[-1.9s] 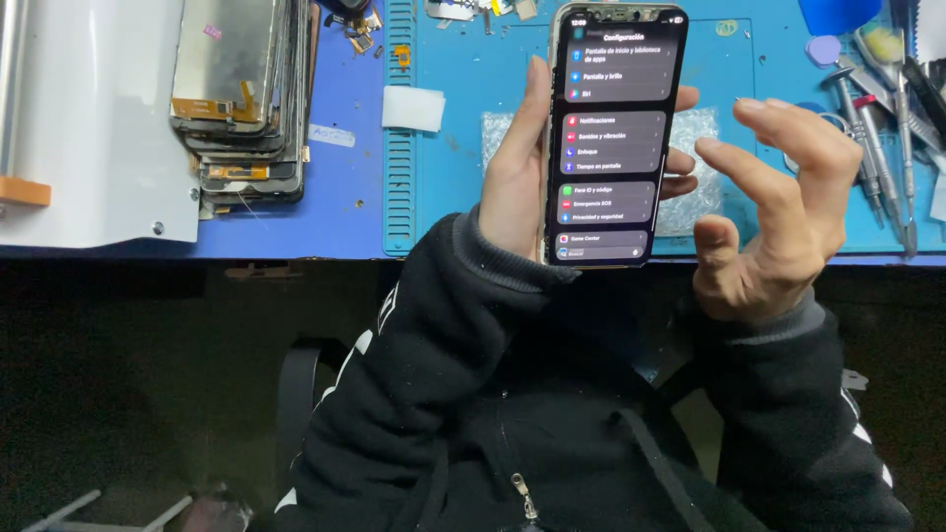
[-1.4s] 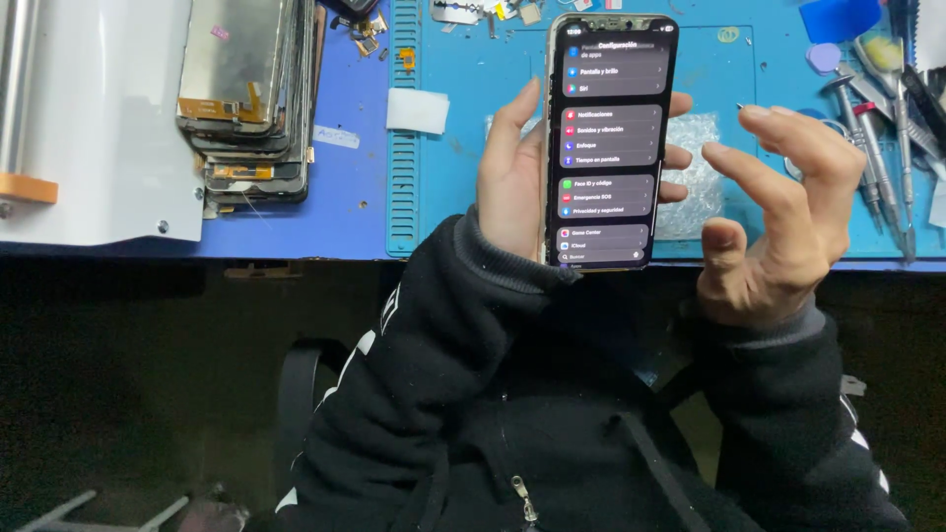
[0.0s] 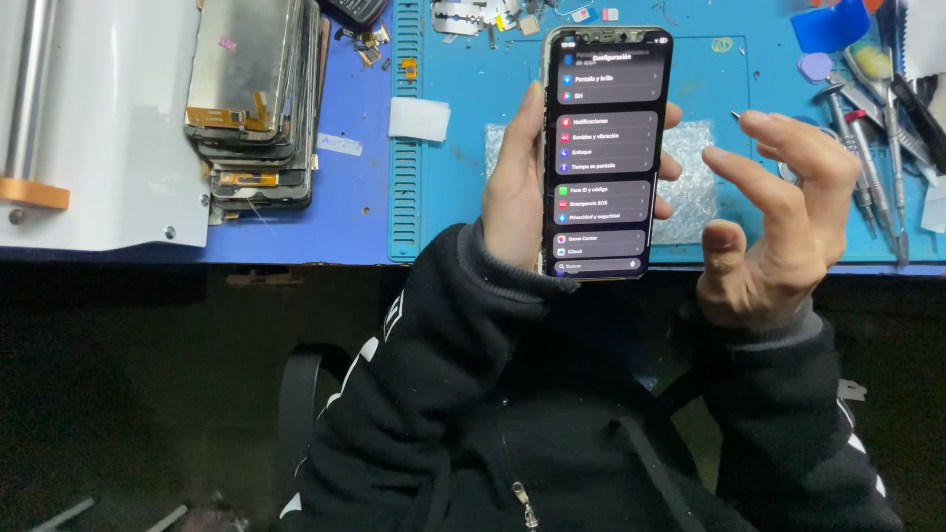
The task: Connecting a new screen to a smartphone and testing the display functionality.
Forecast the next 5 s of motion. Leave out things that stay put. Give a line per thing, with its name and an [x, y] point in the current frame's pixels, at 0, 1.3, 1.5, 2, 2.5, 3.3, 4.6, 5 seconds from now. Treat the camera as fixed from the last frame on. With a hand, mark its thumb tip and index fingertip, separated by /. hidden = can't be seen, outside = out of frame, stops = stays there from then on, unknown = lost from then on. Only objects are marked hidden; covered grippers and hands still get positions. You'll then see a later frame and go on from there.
left hand: [528, 87]/[644, 93] [529, 86]/[649, 95] [526, 85]/[646, 95] [536, 83]/[642, 98] [538, 79]/[637, 90] [529, 67]/[634, 66] [518, 61]/[656, 42] [518, 61]/[664, 41]
right hand: [703, 221]/[714, 152] [701, 218]/[713, 147] [700, 221]/[712, 149] [638, 205]/[651, 85] [624, 185]/[636, 70] [693, 148]/[703, 122] [720, 145]/[743, 148] [715, 148]/[747, 102]

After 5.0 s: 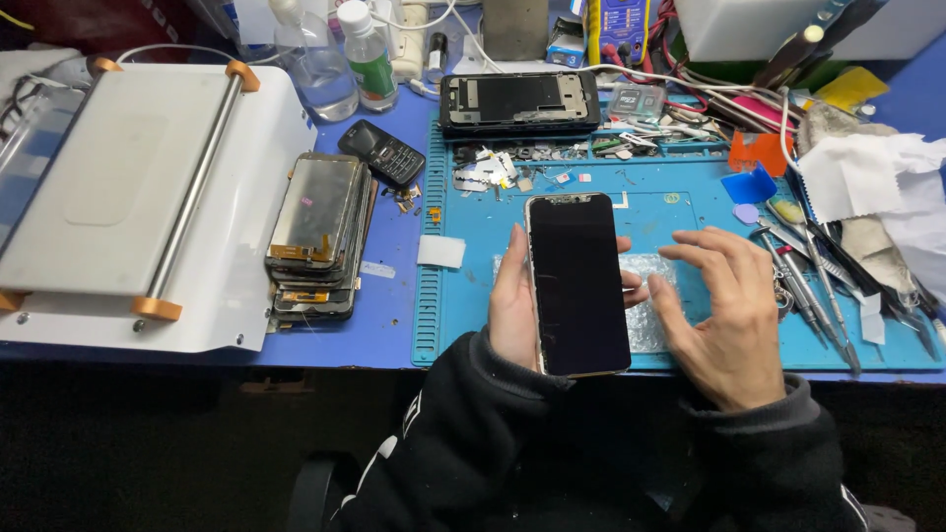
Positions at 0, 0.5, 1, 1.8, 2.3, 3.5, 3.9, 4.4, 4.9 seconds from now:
white-framed smartphone: [578, 284] [578, 284] [579, 286] [575, 284] [570, 277] [617, 294] [607, 300] stops
black phone screen panel: [579, 284] [580, 284] [581, 286] [577, 284] [571, 277] [618, 293] [609, 298] stops
left hand: [509, 227]/[603, 215] [511, 226]/[604, 215] [512, 228]/[606, 217] [505, 229]/[597, 216] [490, 229]/[589, 223] [492, 253]/[527, 212] [483, 287]/[497, 232] [461, 290]/[467, 229] [496, 290]/[454, 204]
right hand: [656, 281]/[669, 251] [658, 283]/[670, 250] [658, 284]/[671, 251] [659, 280]/[686, 243] [617, 352]/[714, 250] [674, 359]/[681, 246] [668, 353]/[651, 250] [674, 348]/[648, 242] [819, 300]/[801, 204]

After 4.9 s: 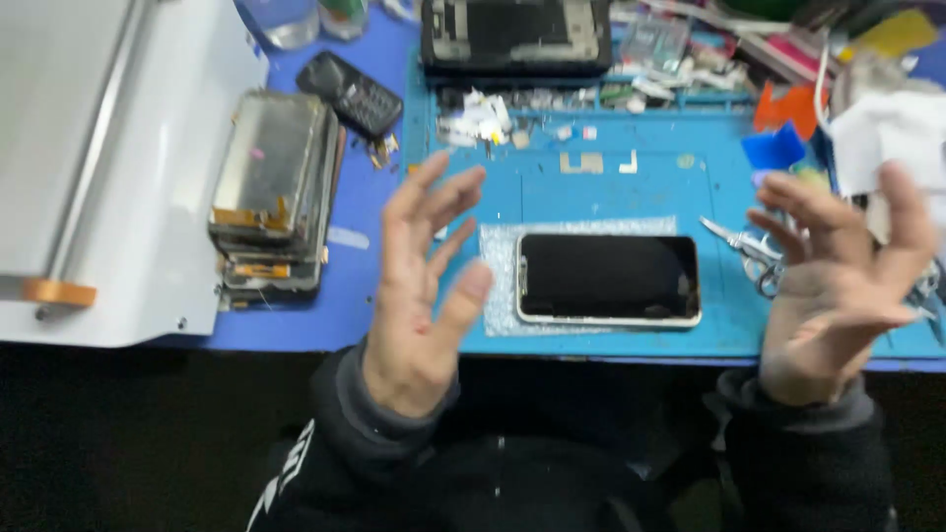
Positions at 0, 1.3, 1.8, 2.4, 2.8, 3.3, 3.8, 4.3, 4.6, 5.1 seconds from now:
left hand: [487, 282]/[437, 170] [563, 314]/[557, 216] [564, 313]/[558, 217] [562, 315]/[559, 218] [560, 314]/[557, 217] [559, 312]/[557, 217] [558, 315]/[553, 218] [554, 346]/[525, 209] [548, 361]/[526, 221] [556, 354]/[517, 222]
right hand: [873, 309]/[855, 186] [673, 269]/[709, 209] [672, 268]/[706, 208] [672, 268]/[707, 208] [672, 268]/[706, 207] [670, 268]/[706, 206] [672, 267]/[706, 209] [665, 285]/[692, 224] [663, 353]/[657, 248] [692, 336]/[673, 242]

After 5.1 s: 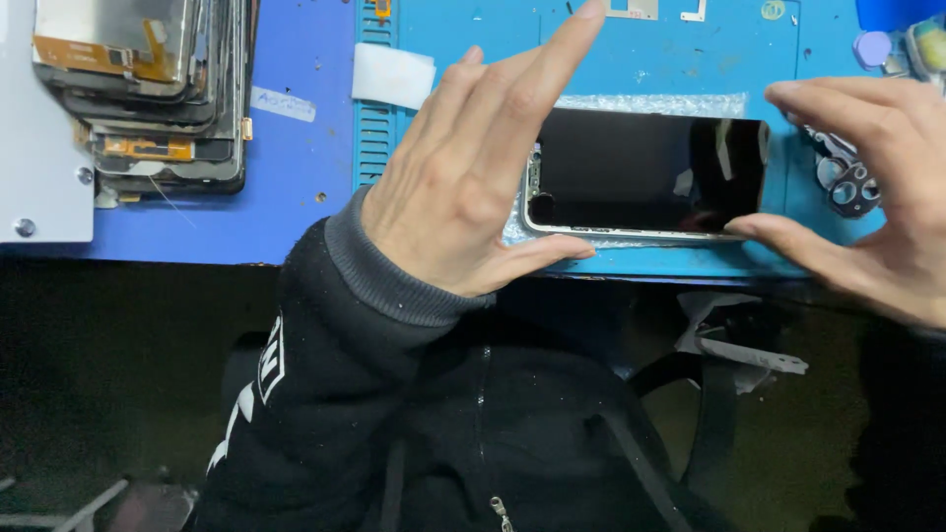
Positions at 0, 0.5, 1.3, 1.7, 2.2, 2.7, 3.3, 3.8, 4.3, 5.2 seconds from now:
white-framed smartphone: [645, 174] [659, 180] [664, 177] [675, 177] [684, 178] [688, 174] [694, 174] [697, 173] [686, 174] [695, 179]
black phone screen panel: [647, 171] [662, 177] [667, 174] [679, 174] [688, 175] stops
left hand: [580, 257]/[571, 44] [603, 247]/[582, 34] [604, 240]/[587, 21] [612, 228]/[586, 33] [610, 227]/[601, 21] [608, 223]/[605, 25] [609, 216]/[611, 24] [669, 239]/[726, 90] [732, 235]/[839, 99] [744, 220]/[930, 105]
right hand: [752, 233]/[782, 96] [805, 226]/[853, 158] [844, 217]/[872, 151] [862, 232]/[856, 166] [879, 216]/[860, 149] [932, 203]/[877, 147] outside/[889, 151] outside/[897, 151] outside/[912, 154] [906, 226]/[925, 138]

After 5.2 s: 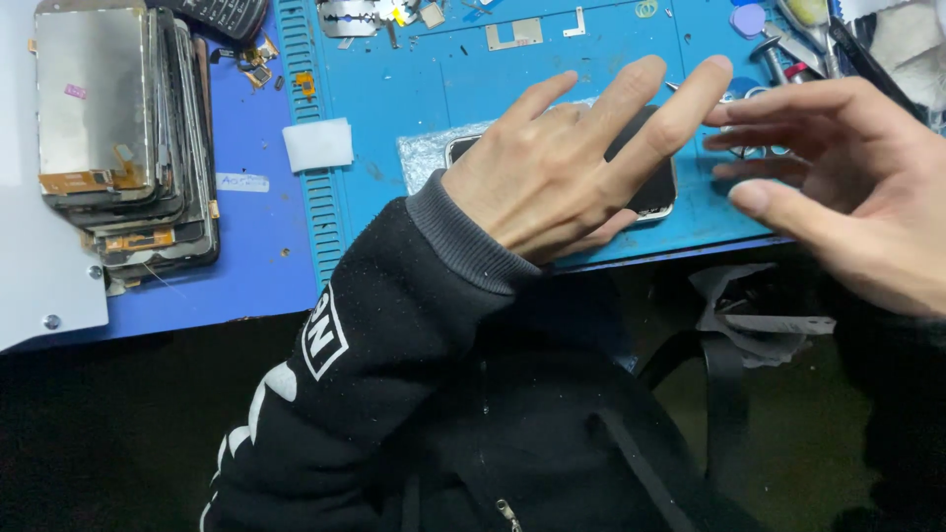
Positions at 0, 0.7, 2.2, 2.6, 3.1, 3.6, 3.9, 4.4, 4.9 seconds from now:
white-framed smartphone: [562, 174] [561, 184] [532, 198] [527, 199] [525, 201] [526, 202] stops
black phone screen panel: [565, 168] [564, 178] [539, 193] [535, 193] [535, 195] [538, 194] [543, 194] [548, 190] [551, 189]
left hand: [633, 200]/[698, 79] [630, 194]/[699, 97] [499, 276]/[426, 84] [505, 257]/[438, 74] [519, 255]/[458, 74] [516, 245]/[460, 78] [518, 245]/[467, 82] [494, 246]/[455, 67] [475, 213]/[461, 72]
right hand: [758, 178]/[754, 100] [663, 231]/[641, 129] [641, 235]/[607, 136] [633, 232]/[602, 130] [634, 235]/[601, 135] [633, 241]/[593, 138] [624, 232]/[579, 140] [633, 222]/[585, 133] [650, 213]/[598, 139]

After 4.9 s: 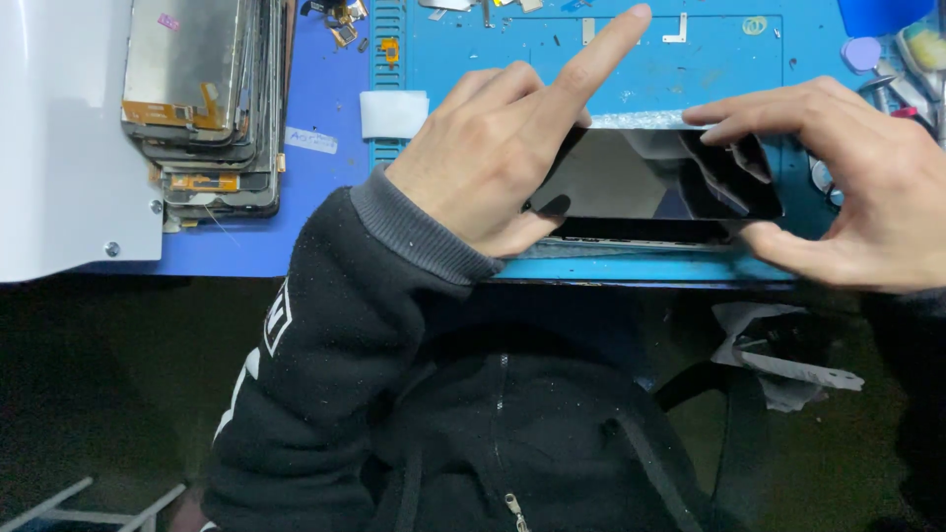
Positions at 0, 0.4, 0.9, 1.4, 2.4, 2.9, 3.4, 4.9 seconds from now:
black phone screen panel: [658, 174] [667, 157] [681, 131] [678, 108] [683, 89] [669, 87] [661, 91] [676, 79]
left hand: [565, 187]/[616, 22] [540, 163]/[575, 9] [546, 136]/[540, 10] [535, 106]/[561, 34] [518, 114]/[562, 48] [477, 114]/[564, 41] [483, 121]/[556, 49] [489, 115]/[570, 48]
right hand: [754, 219]/[719, 127] [749, 188]/[747, 111] [767, 157]/[773, 90] [787, 125]/[786, 75] [816, 133]/[802, 132] unknown

